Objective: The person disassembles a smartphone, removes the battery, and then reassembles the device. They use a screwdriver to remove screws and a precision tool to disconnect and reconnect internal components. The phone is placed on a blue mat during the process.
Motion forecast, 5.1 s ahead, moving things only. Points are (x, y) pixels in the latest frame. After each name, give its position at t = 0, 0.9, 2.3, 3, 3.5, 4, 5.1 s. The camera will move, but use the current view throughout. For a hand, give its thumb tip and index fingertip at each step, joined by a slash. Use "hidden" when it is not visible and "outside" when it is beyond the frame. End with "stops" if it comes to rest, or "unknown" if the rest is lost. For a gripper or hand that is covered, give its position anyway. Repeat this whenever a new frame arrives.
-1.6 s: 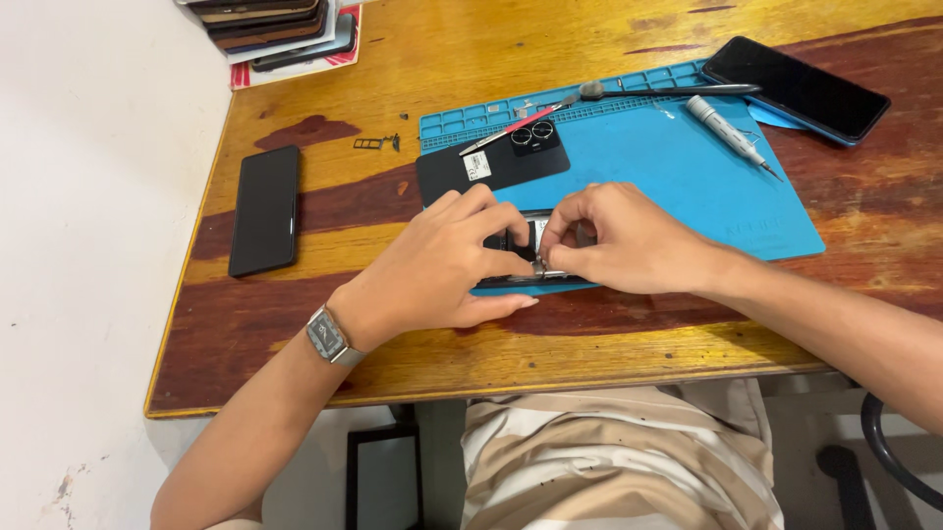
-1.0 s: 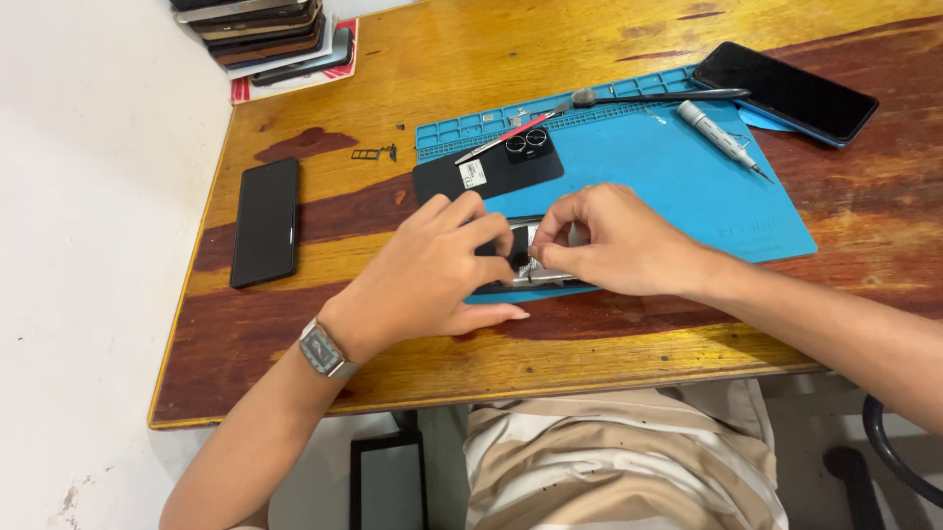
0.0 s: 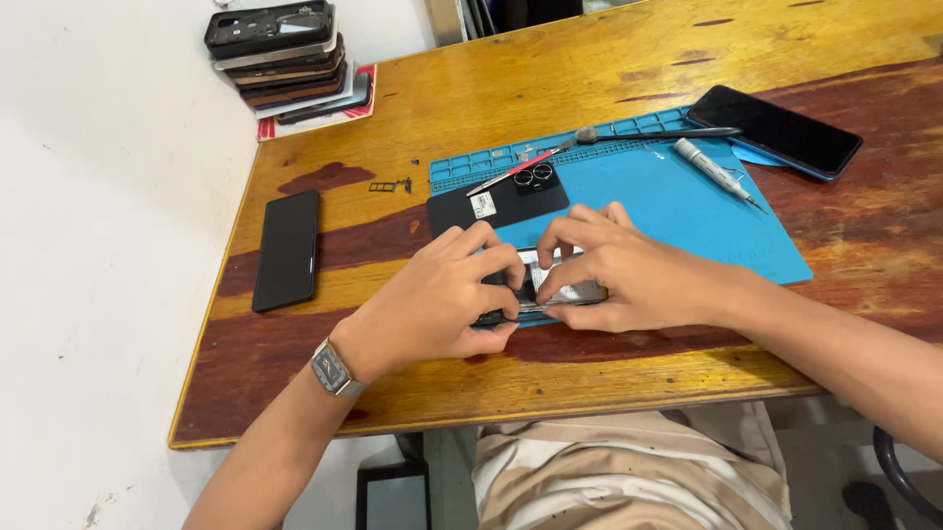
left hand: (509, 331)/(501, 323) (510, 328)/(502, 321) (495, 326)/(488, 250) (499, 324)/(512, 230) (503, 325)/(514, 240) (511, 318)/(512, 234) (522, 323)/(520, 307)
right hand: (561, 324)/(552, 313) (586, 324)/(544, 232) (584, 322)/(542, 233) (589, 320)/(537, 233) (593, 318)/(539, 234) (603, 310)/(542, 238) (607, 312)/(558, 230)

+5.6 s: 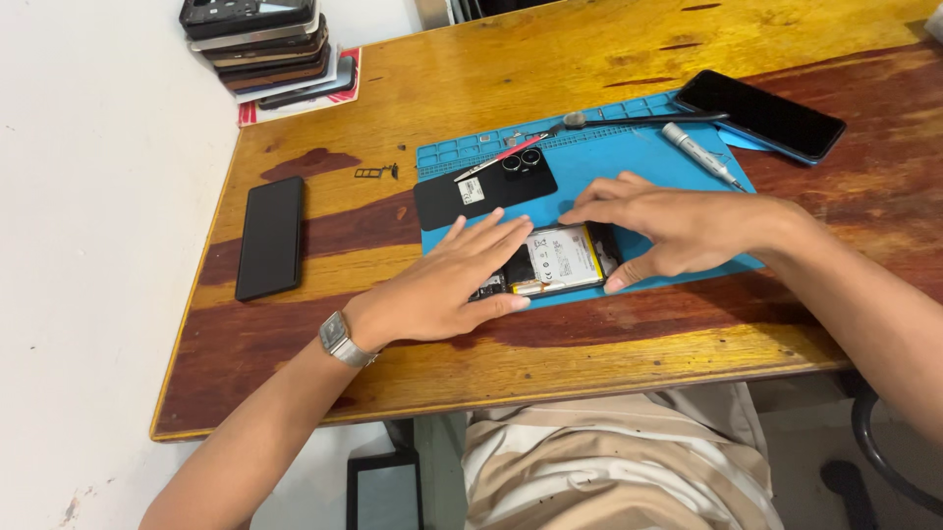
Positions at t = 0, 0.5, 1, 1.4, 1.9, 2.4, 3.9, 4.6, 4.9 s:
left hand: (520, 308)/(524, 225) (517, 305)/(518, 225) (515, 314)/(506, 231) (525, 320)/(511, 232) (498, 245)/(496, 241) (500, 253)/(498, 248) (519, 327)/(524, 242) (522, 330)/(527, 312) (523, 329)/(533, 304)
right hand: (606, 300)/(555, 219) (610, 292)/(549, 220) (614, 297)/(565, 213) (604, 240)/(589, 228) (601, 232)/(592, 237) (600, 246)/(584, 223) (595, 319)/(572, 231) (597, 312)/(568, 227) (597, 311)/(570, 226)

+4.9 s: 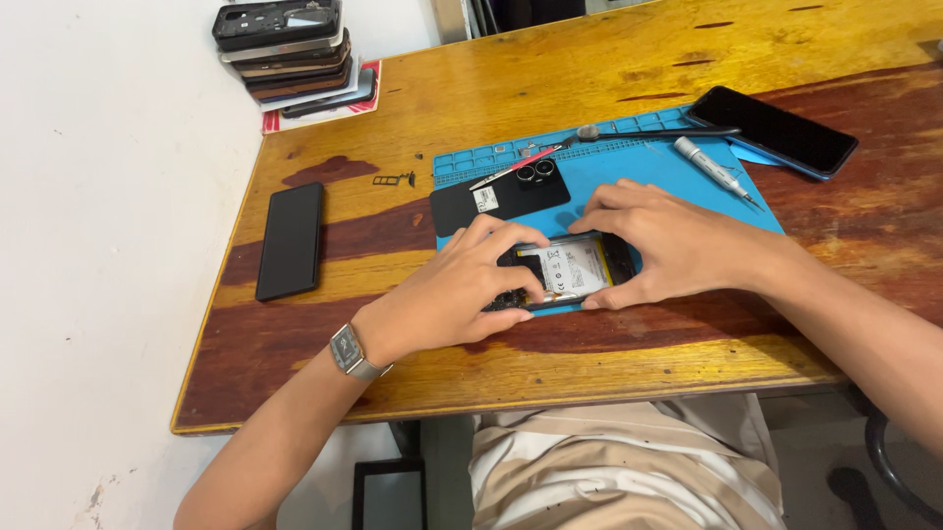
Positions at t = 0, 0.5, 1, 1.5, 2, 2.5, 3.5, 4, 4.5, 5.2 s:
opened smartphone with exposed battery: (557, 271) (559, 273) (554, 272) (545, 272) (542, 269) (548, 267) (535, 260) (534, 285) (538, 238) (536, 255)
left hand: (523, 325)/(533, 301) (528, 329)/(531, 307) (532, 319)/(527, 236) (494, 325)/(502, 246) (499, 325)/(492, 241) (498, 323)/(500, 237) (480, 249)/(475, 254) (518, 302)/(510, 282) (500, 257)/(493, 203) (484, 308)/(485, 233)
right hand: (596, 310)/(571, 226) (599, 317)/(573, 232) (597, 314)/(570, 229) (591, 314)/(566, 228) (589, 258)/(565, 228) (595, 232)/(579, 237) (594, 226)/(595, 223) (566, 296)/(566, 276) (588, 203)/(580, 199) (601, 294)/(565, 216)

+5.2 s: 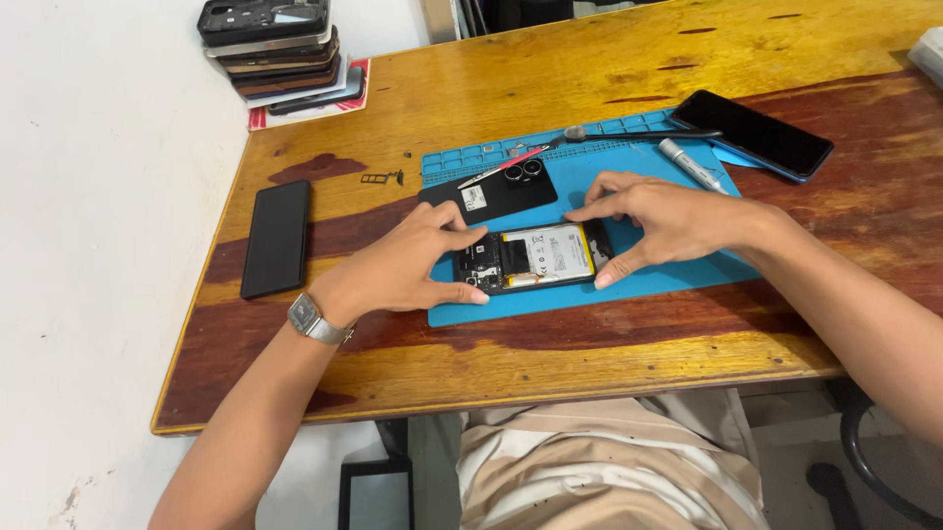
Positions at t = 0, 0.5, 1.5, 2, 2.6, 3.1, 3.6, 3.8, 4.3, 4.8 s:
opened smartphone with exposed battery: (532, 258) (527, 257) (531, 236) (519, 232) (518, 254) (513, 258) (507, 254) (515, 255) (519, 262) (520, 265)
left hand: (481, 310)/(482, 236) (512, 315)/(524, 240) (501, 259)/(515, 227) (476, 255)/(468, 235) (482, 298)/(470, 289) (478, 297)/(484, 250) (463, 293)/(463, 226) (455, 310)/(457, 226) (461, 317)/(475, 234) (475, 314)/(484, 243)
right hand: (596, 297)/(561, 220) (607, 288)/(558, 220) (580, 250)/(572, 227) (596, 239)/(589, 215) (610, 285)/(589, 252) (597, 297)/(581, 229) (575, 288)/(563, 206) (580, 291)/(566, 212) (586, 295)/(567, 231) (559, 310)/(526, 233)

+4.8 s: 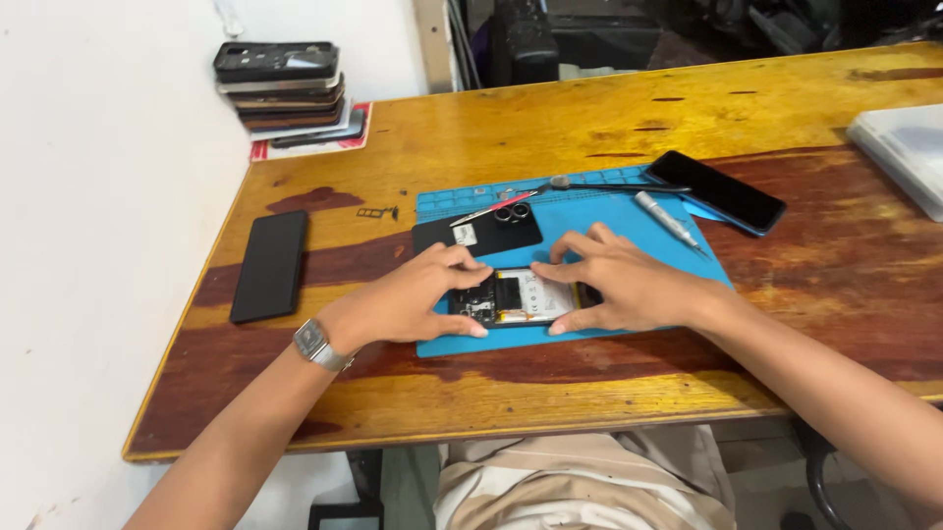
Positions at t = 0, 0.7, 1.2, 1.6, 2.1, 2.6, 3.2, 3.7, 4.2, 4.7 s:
silver precision screwdriver: (669, 222) (650, 221) (618, 198) (599, 199) (586, 188) (611, 184) (605, 195) (604, 173) (616, 163) (627, 161)
black phone back cover with white sticker: (477, 231) (476, 246) (466, 248) (462, 247) (469, 238) stops
left hand: (478, 341)/(488, 275) (432, 281)/(417, 213) (399, 241)/(392, 230) (423, 274)/(432, 252) (425, 242)/(429, 229) (430, 224)/(428, 223) (533, 238)/(522, 239) (525, 231)/(529, 237) (531, 235)/(532, 244) (535, 247)/(529, 250)
right hand: (558, 340)/(528, 267) (660, 235)/(675, 227) (621, 218)/(626, 200) (605, 223)/(608, 203) (590, 212)/(593, 189) (593, 210)/(602, 195) (575, 218)/(587, 145) (575, 201)/(598, 136) (582, 191)/(617, 122) (584, 198)/(627, 125)

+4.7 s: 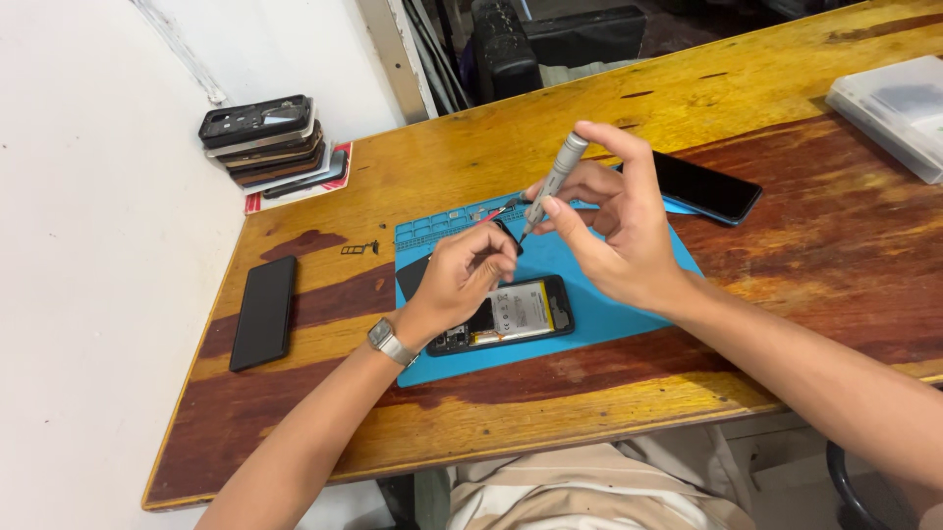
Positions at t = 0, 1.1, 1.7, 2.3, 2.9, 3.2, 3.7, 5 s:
silver precision screwdriver: (553, 183) (536, 220) (538, 220) (538, 224) stops
left hand: (513, 261)/(510, 263) (520, 275)/(510, 269) (529, 265)/(539, 275) (534, 272)/(540, 275) (437, 208)/(437, 210) (401, 256)/(378, 248) (406, 298)/(422, 265) (464, 254)/(468, 252)
right hand: (549, 209)/(580, 131) (533, 247)/(552, 171) (539, 241)/(532, 187) (538, 245)/(532, 191) (532, 234)/(539, 210) (531, 213)/(548, 207) (529, 212)/(549, 205) (531, 225)/(536, 197)

